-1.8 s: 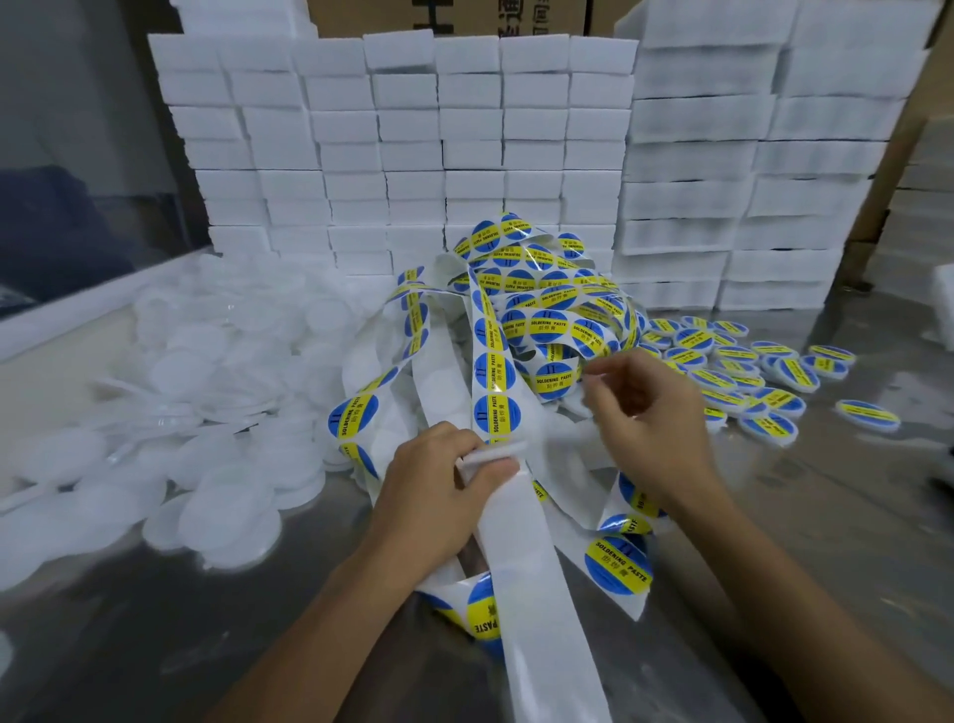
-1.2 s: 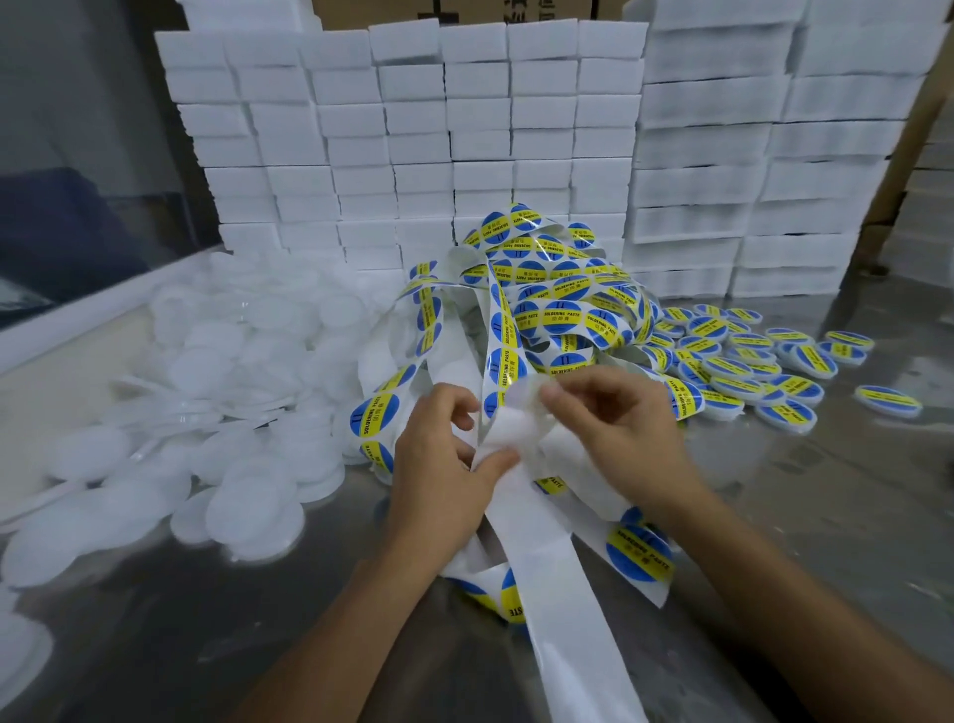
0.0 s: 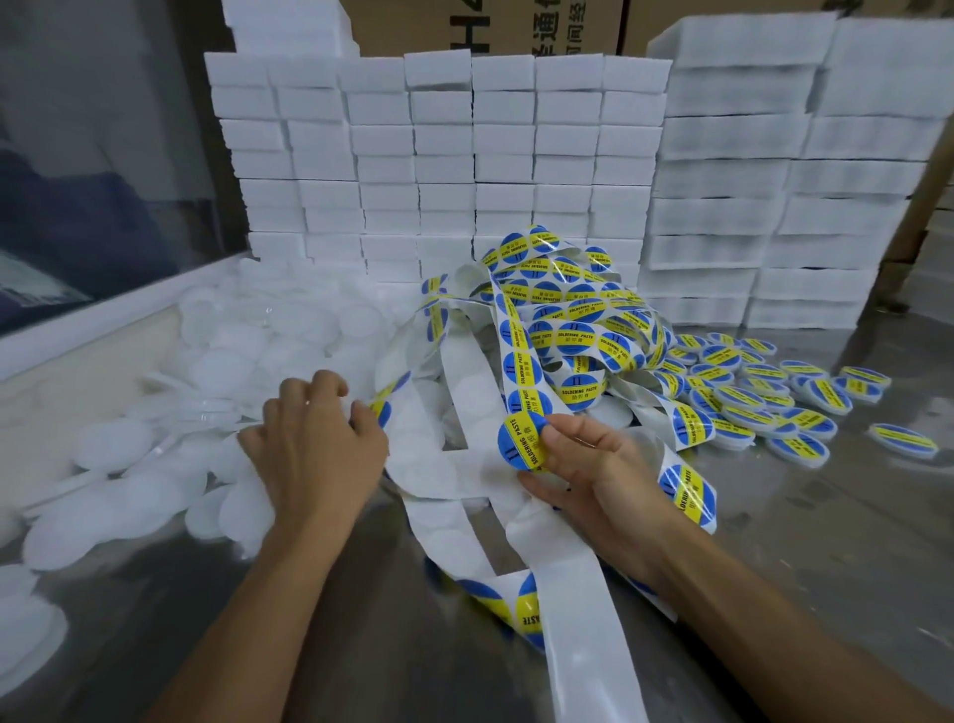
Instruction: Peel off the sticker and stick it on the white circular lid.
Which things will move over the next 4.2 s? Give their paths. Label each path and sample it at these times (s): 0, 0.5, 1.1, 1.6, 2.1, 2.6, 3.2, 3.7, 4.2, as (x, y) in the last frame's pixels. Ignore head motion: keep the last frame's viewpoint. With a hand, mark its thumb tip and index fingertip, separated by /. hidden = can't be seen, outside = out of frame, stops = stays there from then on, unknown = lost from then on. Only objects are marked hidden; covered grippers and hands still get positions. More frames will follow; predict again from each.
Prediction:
round blue and yellow sticker: (522, 441) (522, 435) (523, 430) (538, 422) (536, 405) (521, 421) (519, 422) (519, 424) (528, 427)
white circular lid: hidden hidden hidden (449, 414) (491, 408) (515, 422) (514, 424) (516, 424) (524, 428)
left hand: (349, 406)/(343, 404) (337, 435)/(311, 416) (320, 380)/(335, 351) (449, 393)/(465, 379) (477, 422)/(465, 405) (494, 430)/(483, 414) (498, 431)/(488, 415) (498, 433)/(489, 420) (524, 443)/(513, 423)
right hand: (537, 439)/(532, 429) (537, 438)/(532, 432) (540, 438)/(538, 429) (555, 428)/(549, 418) (553, 422)/(545, 396) (537, 429)/(534, 424) (537, 429)/(534, 424) (535, 428)/(534, 429) (530, 426)/(540, 432)

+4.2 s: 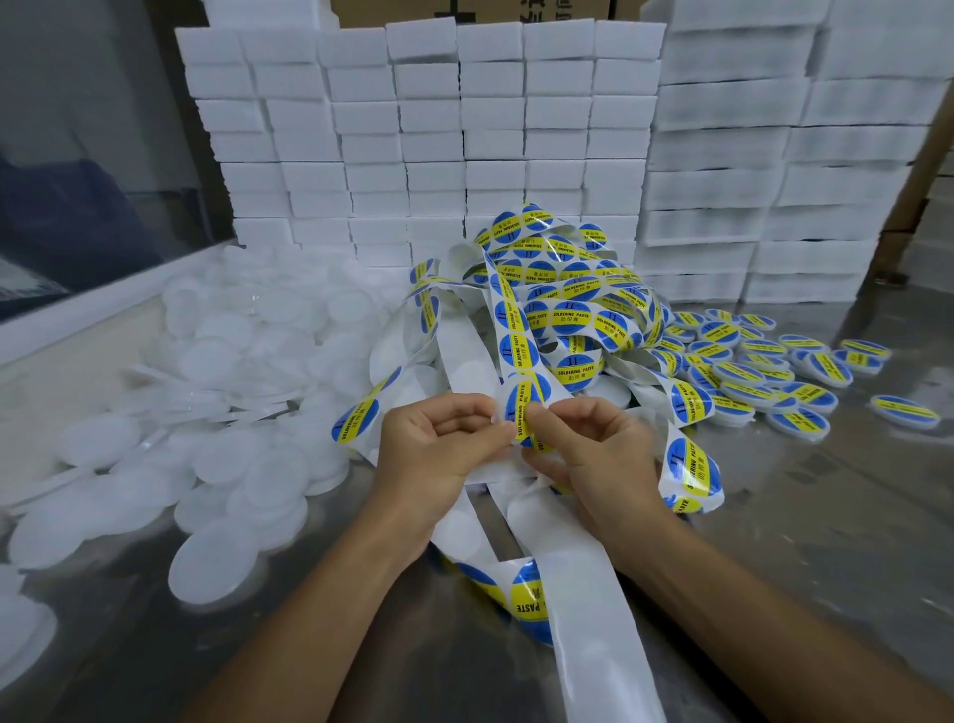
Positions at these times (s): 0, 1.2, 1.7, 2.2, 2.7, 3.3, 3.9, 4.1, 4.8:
long sticker backing strip: (544, 522) (544, 522) (544, 522) (544, 522) (547, 526) (524, 486) (505, 471) (507, 471) (513, 462)
round blue and yellow sticker: (523, 408) (516, 411) (515, 417) (506, 427) (532, 412) hidden hidden hidden hidden
white circular lid: (519, 410) (513, 413) (514, 419) (506, 428) (530, 413) hidden hidden hidden hidden
round blue and yellow sticker: hidden hidden hidden hidden hidden (514, 412) (506, 400) (511, 399) (536, 397)
left hand: (519, 425)/(506, 405) (530, 435)/(524, 438) (495, 412)/(493, 425) (477, 398)/(497, 409) (548, 486)/(537, 447) (515, 459)/(514, 446) (501, 442)/(498, 419) (505, 440)/(513, 424) (503, 445)/(521, 415)
right hand: (525, 407)/(536, 413) (525, 398)/(517, 420) (515, 419)/(514, 396) (506, 431)/(517, 411) (537, 412)/(531, 385) (721, 375)/(726, 355) (721, 358)/(723, 359) (580, 378)/(583, 376) (560, 398)/(555, 407)

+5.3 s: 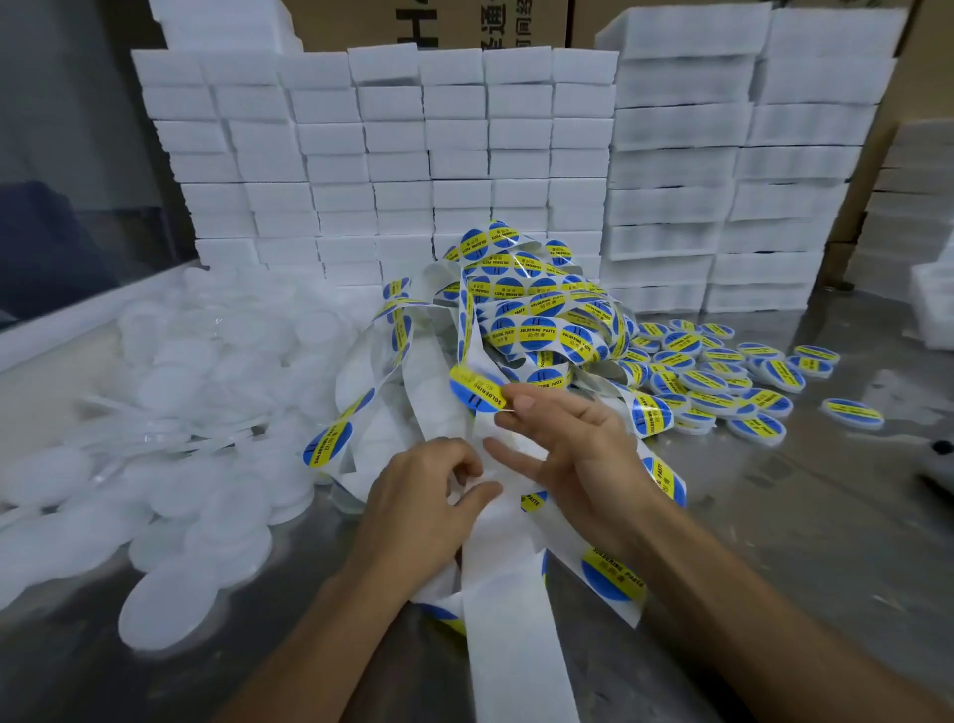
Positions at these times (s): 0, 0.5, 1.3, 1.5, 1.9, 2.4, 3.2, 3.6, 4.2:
long sticker backing strip: (492, 499) (501, 528) stops
round blue and yellow sticker: (479, 389) (477, 429) (486, 416) (489, 414) (489, 409) (506, 398) (481, 411) stops
white circular lid: hidden hidden (287, 436) (296, 383) (424, 347) (443, 395) (476, 415) stops
left hand: (503, 480)/(487, 475) (355, 420)/(327, 420) (322, 453)/(278, 406) (329, 396)/(287, 339) (444, 334)/(412, 309) (427, 404)/(425, 404) (458, 414)/(449, 407) stops
right hand: (513, 412)/(500, 400) (488, 443)/(485, 420) (497, 424)/(502, 422) (503, 422)/(506, 418) (499, 418)/(505, 409) (520, 405)/(520, 398) (505, 422)/(492, 410) (504, 425)/(491, 413) (498, 427)/(492, 418)

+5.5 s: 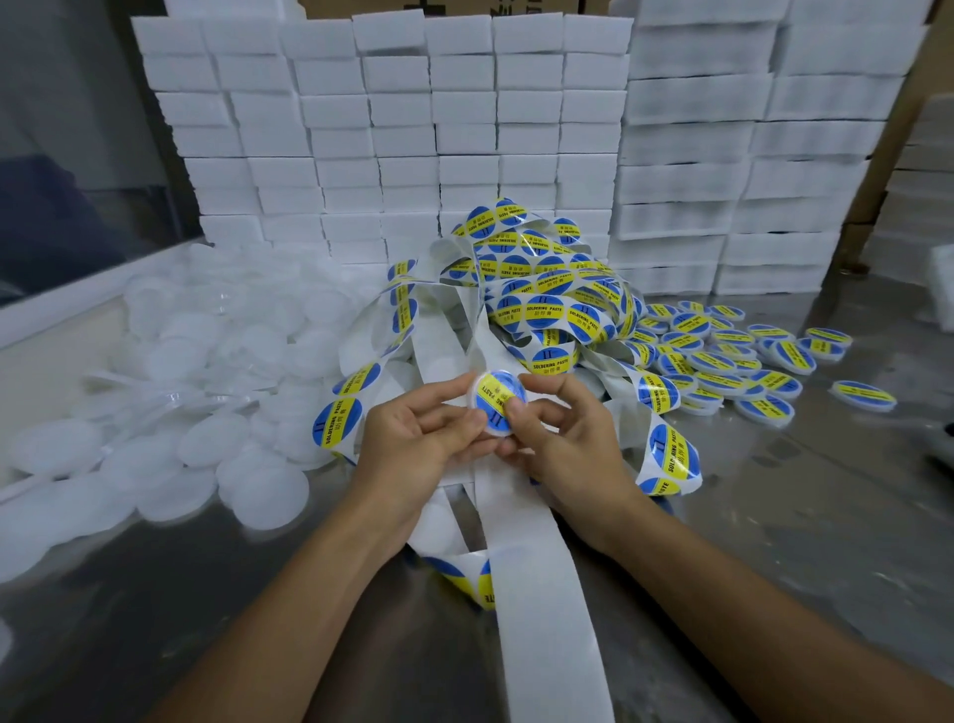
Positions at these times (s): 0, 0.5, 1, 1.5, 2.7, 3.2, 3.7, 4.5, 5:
long sticker backing strip: (513, 502) (513, 502) (513, 502) (513, 502) (495, 469) (499, 469) (501, 464) (500, 454) (511, 485)
round blue and yellow sticker: (498, 401) (507, 416) (507, 429) (482, 424) hidden hidden hidden hidden hidden
white circular lid: (496, 402) (503, 417) (506, 429) (482, 426) hidden hidden hidden hidden hidden
round blue and yellow sticker: hidden hidden hidden hidden (504, 414) (505, 416) (523, 392) (552, 351) (485, 367)
left hand: (485, 415)/(482, 376) (505, 429)/(499, 386) (495, 432)/(505, 393) (461, 399)/(461, 396) (468, 456)/(488, 425) (478, 442)/(468, 444) (485, 453)/(505, 407) (473, 455)/(480, 403) (500, 452)/(487, 446)
right hand: (506, 402)/(511, 384) (508, 393)/(505, 404) (513, 388)/(510, 421) (480, 432)/(487, 404) (681, 354)/(694, 331) (684, 359)/(672, 348) (495, 419)/(497, 397) (573, 360)/(567, 366) (502, 402)/(502, 379)

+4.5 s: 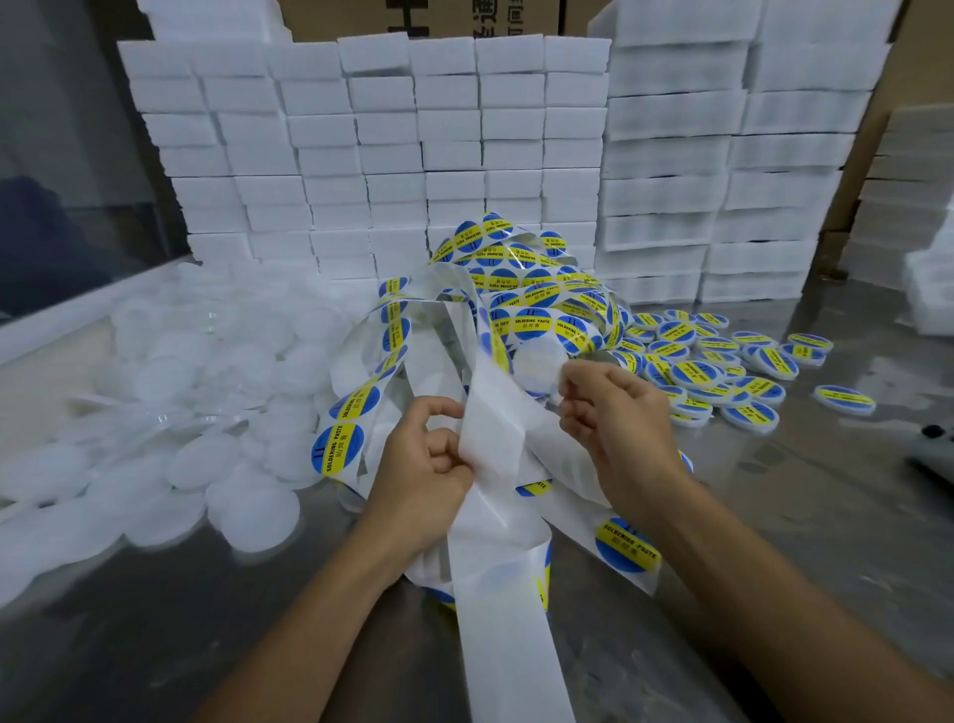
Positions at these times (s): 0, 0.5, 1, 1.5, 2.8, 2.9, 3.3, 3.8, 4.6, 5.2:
long sticker backing strip: (489, 470) (498, 500) (508, 523) stops
round blue and yellow sticker: (540, 364) (473, 382) (476, 409) (487, 398) (510, 365) (509, 366) (518, 386) (485, 401) (470, 412) (483, 417)
white circular lid: hidden hidden hidden hidden (472, 409) (473, 408) (453, 413) (468, 414) (467, 415) (480, 419)
left hand: (465, 469)/(470, 417) (491, 465)/(477, 460) (304, 390)/(284, 369) (308, 443)/(281, 417) (488, 435)/(454, 372) (468, 425)/(438, 374) (430, 423)/(435, 403) (451, 425)/(442, 410) (451, 420)/(440, 410) (465, 434)/(464, 418)
right hand: (560, 372)/(555, 379) (491, 417)/(490, 393) (486, 433)/(488, 408) (500, 412)/(506, 403) (494, 428)/(514, 377) (497, 423)/(519, 376) (529, 398)/(534, 396) (504, 414)/(497, 405) (496, 417)/(485, 415) (482, 428)/(497, 420)

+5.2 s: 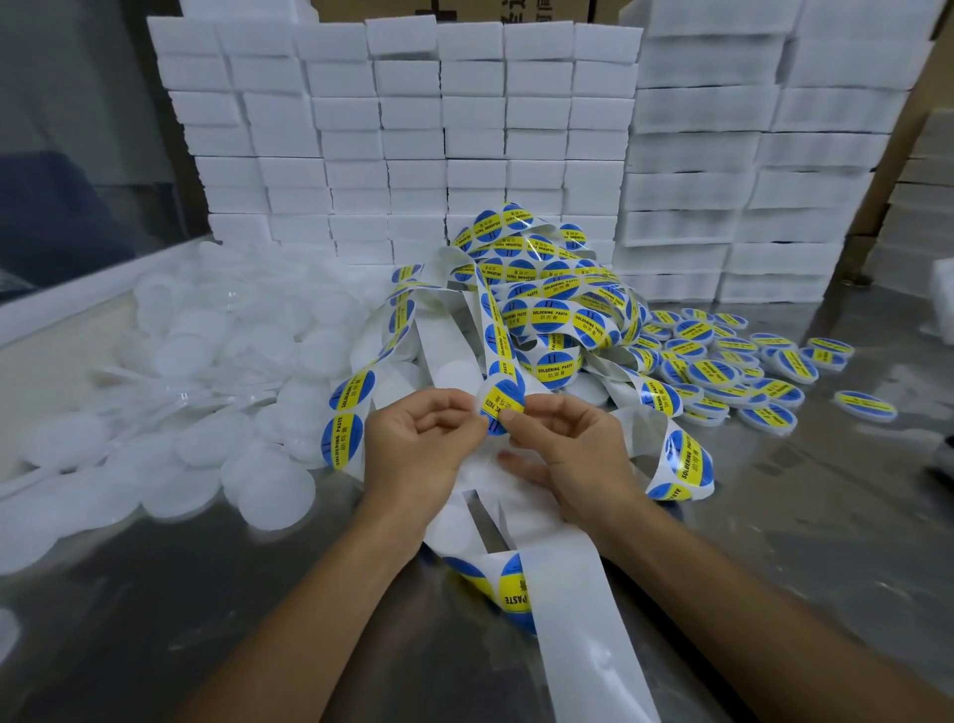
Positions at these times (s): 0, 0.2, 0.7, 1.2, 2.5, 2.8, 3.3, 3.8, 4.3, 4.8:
long sticker backing strip: (529, 510) (529, 510) (529, 510) (529, 510) (529, 510) (533, 501) (528, 474) (494, 460) (494, 445) (487, 442)
round blue and yellow sticker: (499, 405) (502, 403) (504, 398) (515, 403) (504, 420) (513, 401) (646, 354) (702, 368) hidden hidden
white circular lid: (496, 407) (499, 405) (501, 399) (511, 406) (504, 421) (512, 402) (646, 356) (702, 371) hidden hidden
left hand: (481, 422)/(482, 405) (488, 425)/(485, 408) (508, 419)/(499, 381) (511, 434)/(507, 390) (480, 431)/(485, 389) (515, 461)/(509, 433) (503, 447)/(495, 441) (457, 441)/(448, 384) (472, 437)/(486, 408) (464, 449)/(505, 411)
right hand: (498, 416)/(513, 409) (499, 411)/(513, 404) (501, 407)/(509, 394) (506, 401)/(504, 397) (515, 415)/(513, 399) (515, 410)/(527, 376) (643, 351)/(661, 332) (681, 367)/(700, 344) (490, 414)/(492, 393) (509, 409)/(504, 411)

